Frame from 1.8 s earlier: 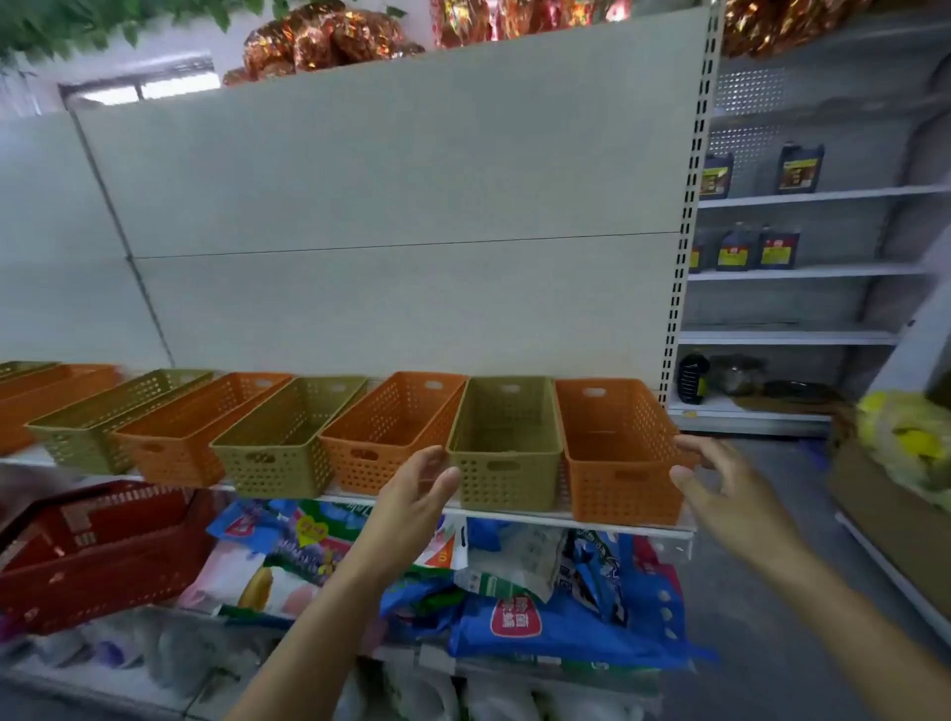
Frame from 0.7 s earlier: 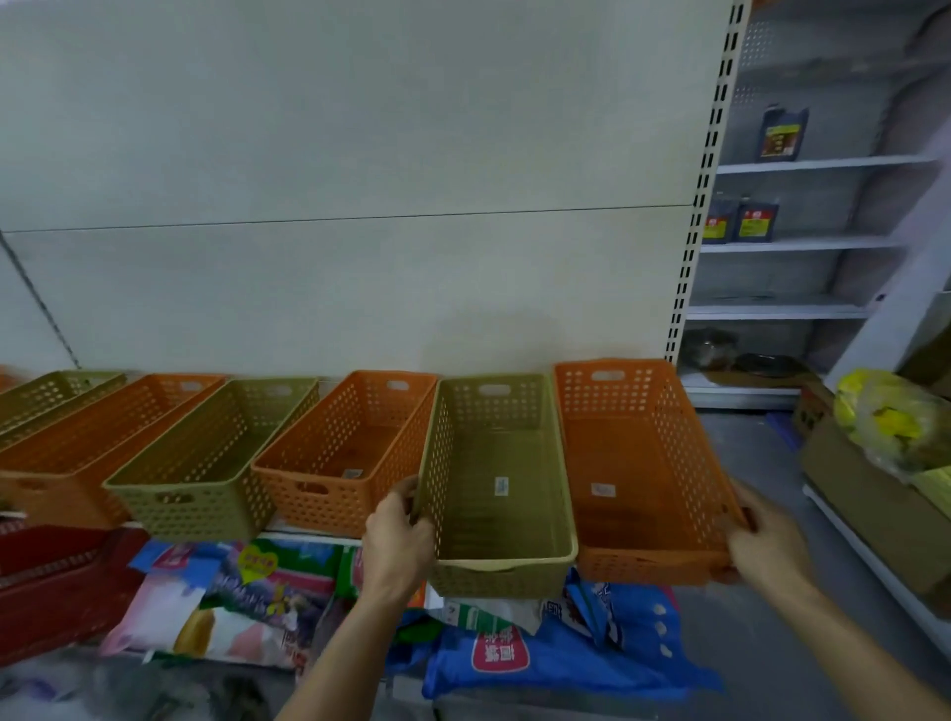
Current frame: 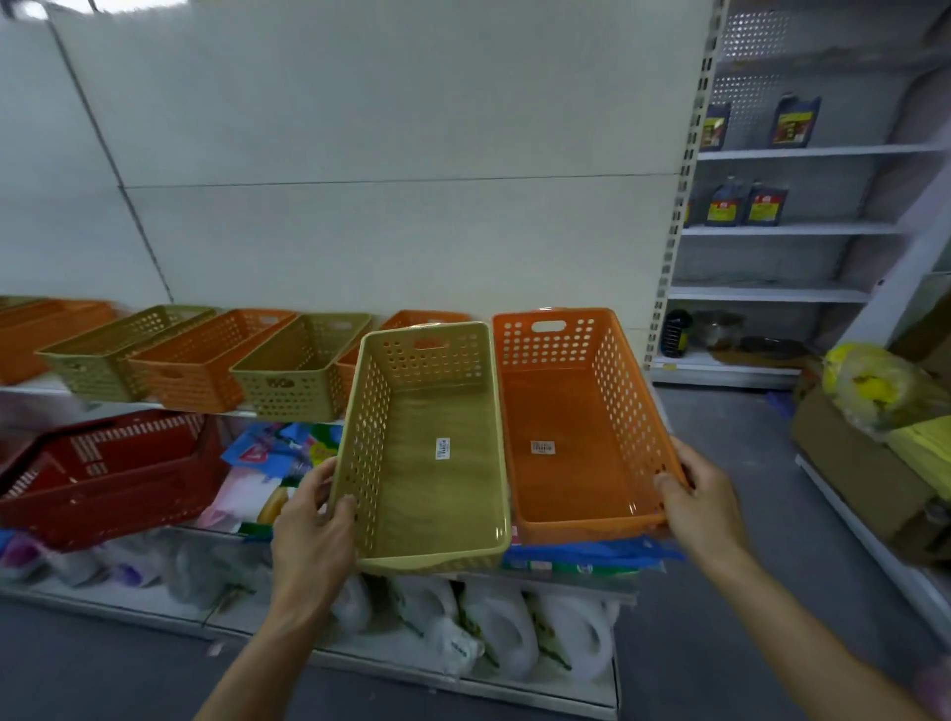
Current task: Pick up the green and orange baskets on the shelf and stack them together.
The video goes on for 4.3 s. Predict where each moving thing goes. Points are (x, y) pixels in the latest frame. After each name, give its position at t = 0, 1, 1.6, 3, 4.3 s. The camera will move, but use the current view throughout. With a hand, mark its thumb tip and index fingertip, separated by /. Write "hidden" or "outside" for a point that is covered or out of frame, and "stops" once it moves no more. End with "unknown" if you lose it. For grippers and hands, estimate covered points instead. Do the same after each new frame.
green plastic basket: (428, 446) (232, 282) (277, 276) (313, 372) (313, 372)
orange plastic basket: (580, 424) (384, 271) (332, 352) stops
green plastic basket: (126, 349) (126, 349) (126, 349) (126, 350) (91, 355)
orange plastic basket: (211, 357) (211, 357) (211, 357) (234, 360) (180, 358)
left hand: (351, 499)/(351, 460) (162, 311)/(160, 285) (207, 296)/(207, 275) (81, 362)/(102, 366) outside
right hand: (663, 472)/(647, 428) (416, 314)/(424, 297) (287, 310)/(306, 274) (146, 370)/(159, 362) (140, 365)/(153, 342)

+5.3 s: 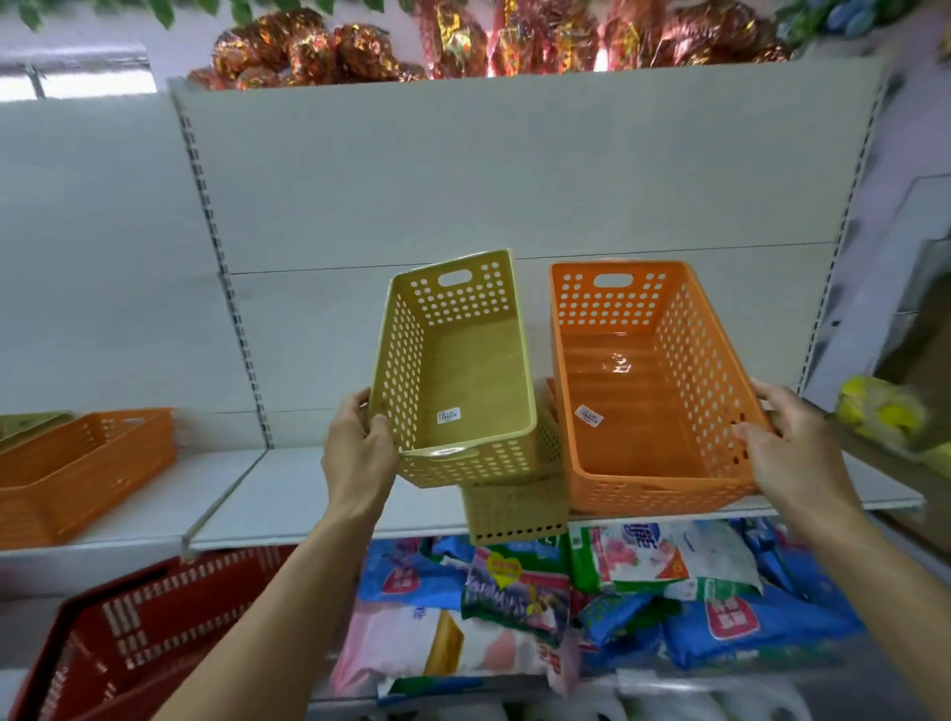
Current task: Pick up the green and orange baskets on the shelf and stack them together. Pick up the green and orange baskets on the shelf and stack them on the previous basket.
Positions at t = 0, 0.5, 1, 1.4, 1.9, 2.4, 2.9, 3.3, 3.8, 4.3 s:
green plastic basket: (455, 372) (505, 392) (494, 419) stops
orange plastic basket: (651, 384) (644, 346) (608, 405) stops
green plastic basket: (27, 428) (27, 428) (27, 428) (27, 428) (27, 428) (27, 428) (27, 428) (27, 428) outside outside
orange plastic basket: (77, 473) (77, 473) (77, 473) (77, 473) (77, 473) (77, 473) (77, 473) (75, 479) (63, 485) (43, 481)
left hand: (384, 414)/(388, 383) (451, 409)/(445, 387) (541, 432)/(514, 419) (556, 468)/(535, 438) (441, 566)/(409, 541) outside outside outside outside outside
right hand: (736, 418)/(735, 376) (707, 366)/(705, 339) (659, 402)/(654, 379) (635, 456)/(623, 424) (494, 558)/(475, 520) (58, 641)/(60, 598) outside (34, 470)/(76, 447) (25, 471)/(55, 464) (18, 494)/(46, 466)

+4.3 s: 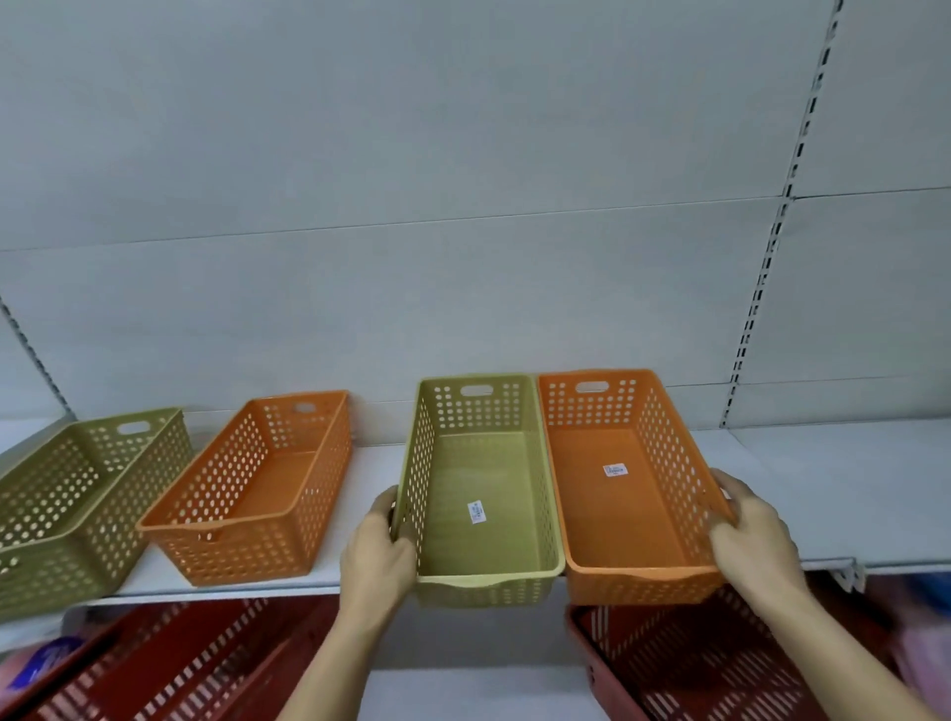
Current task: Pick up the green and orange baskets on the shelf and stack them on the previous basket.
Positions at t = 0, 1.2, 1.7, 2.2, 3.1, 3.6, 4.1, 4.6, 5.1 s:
green plastic basket: (480, 488) outside outside outside outside stops
orange plastic basket: (632, 485) outside outside outside outside stops
left hand: (407, 532)/(412, 494) outside outside outside outside outside outside outside (349, 686)/(316, 633)

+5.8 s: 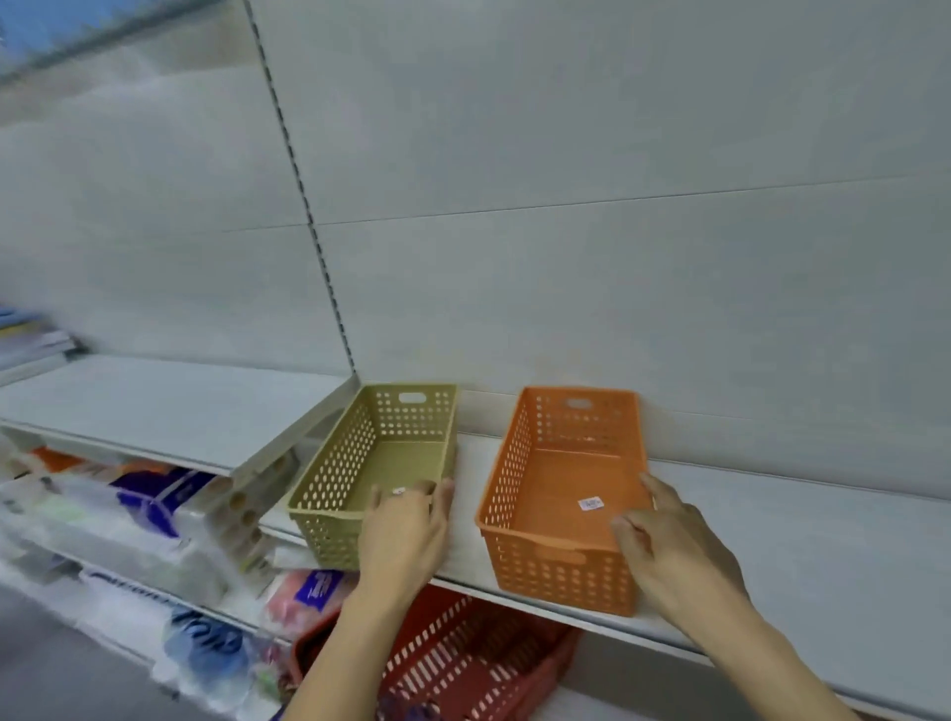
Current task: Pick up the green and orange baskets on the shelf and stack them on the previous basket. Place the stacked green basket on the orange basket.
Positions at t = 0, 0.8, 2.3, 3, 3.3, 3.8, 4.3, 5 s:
green plastic basket: (380, 468) (432, 492) hidden hidden hidden hidden hidden hidden
orange plastic basket: (568, 494) (602, 502) hidden hidden hidden hidden hidden hidden
left hand: (442, 478)/(436, 500) (370, 486)/(373, 477) unknown
right hand: (617, 513)/(612, 553) (657, 501)/(644, 462) unknown

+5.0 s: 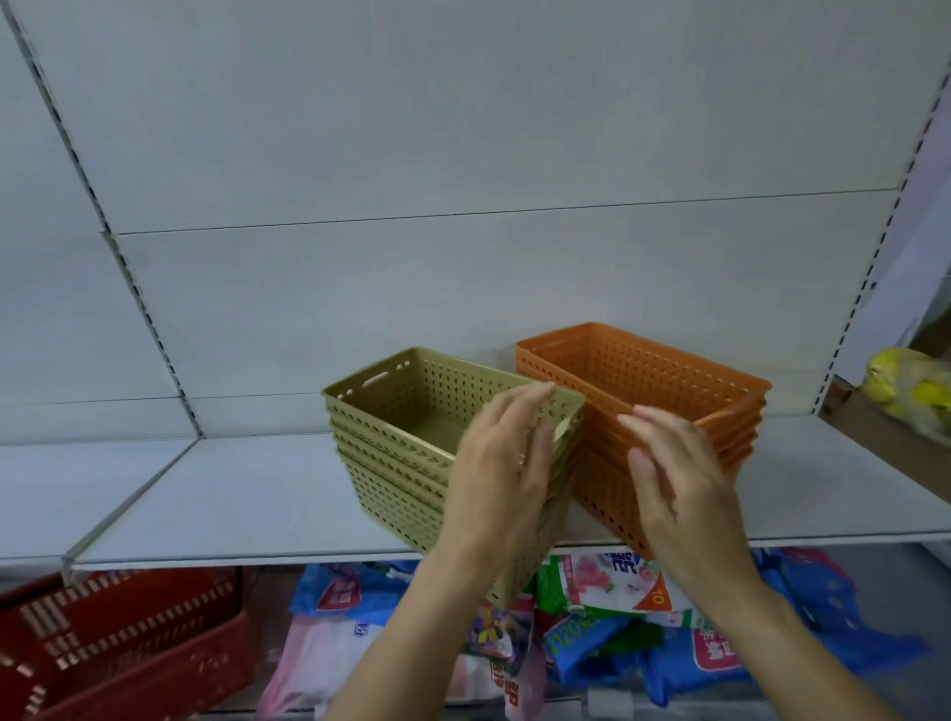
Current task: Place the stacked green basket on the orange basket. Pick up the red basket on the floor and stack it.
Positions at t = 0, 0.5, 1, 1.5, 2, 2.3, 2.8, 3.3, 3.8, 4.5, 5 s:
green plastic basket: (438, 404) (397, 405) (330, 357) (450, 161) (582, 208) (592, 211) (598, 279) (649, 279) (791, 272) (773, 294) hidden
orange plastic basket: (642, 379) (550, 371) (550, 371) (550, 371) (550, 371) (550, 371) (550, 371) (627, 390) (750, 382) (756, 401) hidden
green plastic basket: (416, 513) (430, 530) (413, 492) (504, 329) (594, 351) (592, 350) (593, 371) (637, 387) (756, 367) (763, 375) hidden
orange plastic basket: (617, 498) (585, 470) (585, 470) (585, 470) (585, 470) (585, 470) (585, 470) (635, 496) (751, 471) (734, 468) hidden
left hand: (551, 417)/(551, 376) (341, 420)/(343, 398) (317, 406)/(314, 365) (416, 250)/(404, 203) (516, 289)/(517, 252) (512, 290)/(517, 251) (527, 327)/(505, 303) (636, 373)/(595, 352) (746, 350)/(704, 346) (539, 525)/(529, 483) outside
right hand: (634, 449)/(619, 415) (451, 517)/(535, 451) (449, 459)/(510, 400) (570, 265)/(664, 181) (659, 299)/(718, 235) (654, 302)/(708, 248) (665, 384)/(728, 354) (661, 372)/(703, 326) (786, 348)/(825, 288) (585, 543)/(588, 498) outside

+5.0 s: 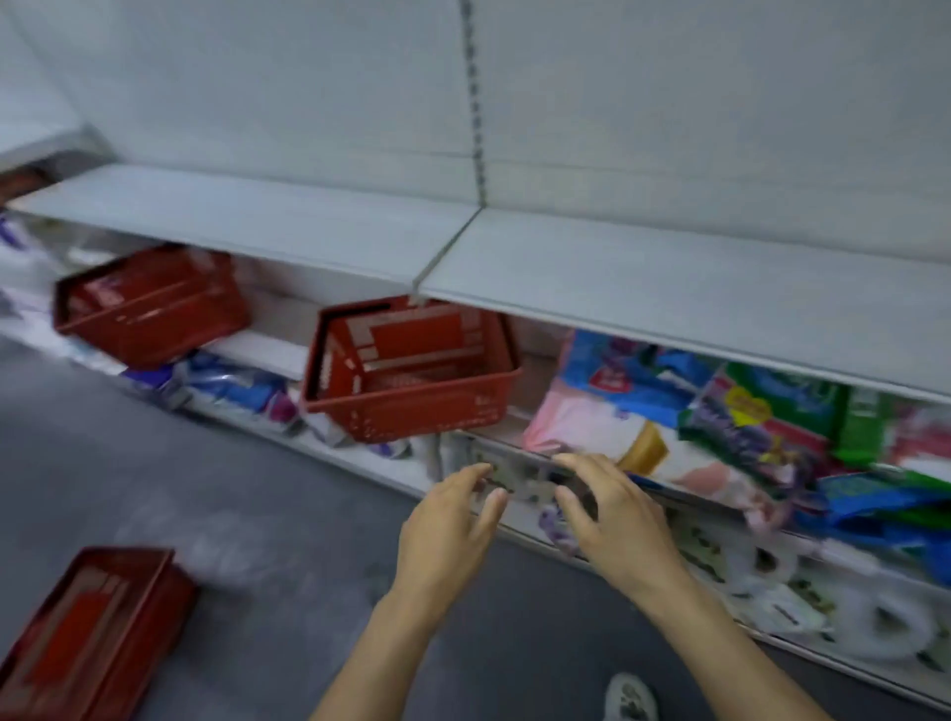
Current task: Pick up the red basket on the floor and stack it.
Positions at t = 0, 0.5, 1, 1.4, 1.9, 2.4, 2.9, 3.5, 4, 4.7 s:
red shopping basket: (413, 367) (413, 367) (438, 378) (392, 405) (284, 435) (92, 491) outside (21, 617) (39, 630) outside
left hand: (502, 487)/(494, 459) (306, 426)/(306, 414) (313, 382)/(303, 369) (263, 421)/(263, 406) (123, 480)/(109, 469) outside outside outside outside outside
right hand: (559, 490)/(551, 460) (381, 411)/(374, 396) (411, 397)/(444, 375) (438, 408)/(483, 389) (352, 426)/(357, 405) (182, 433)/(192, 413) (63, 474)/(65, 460) (93, 533)/(91, 522) (109, 550)/(106, 545) outside

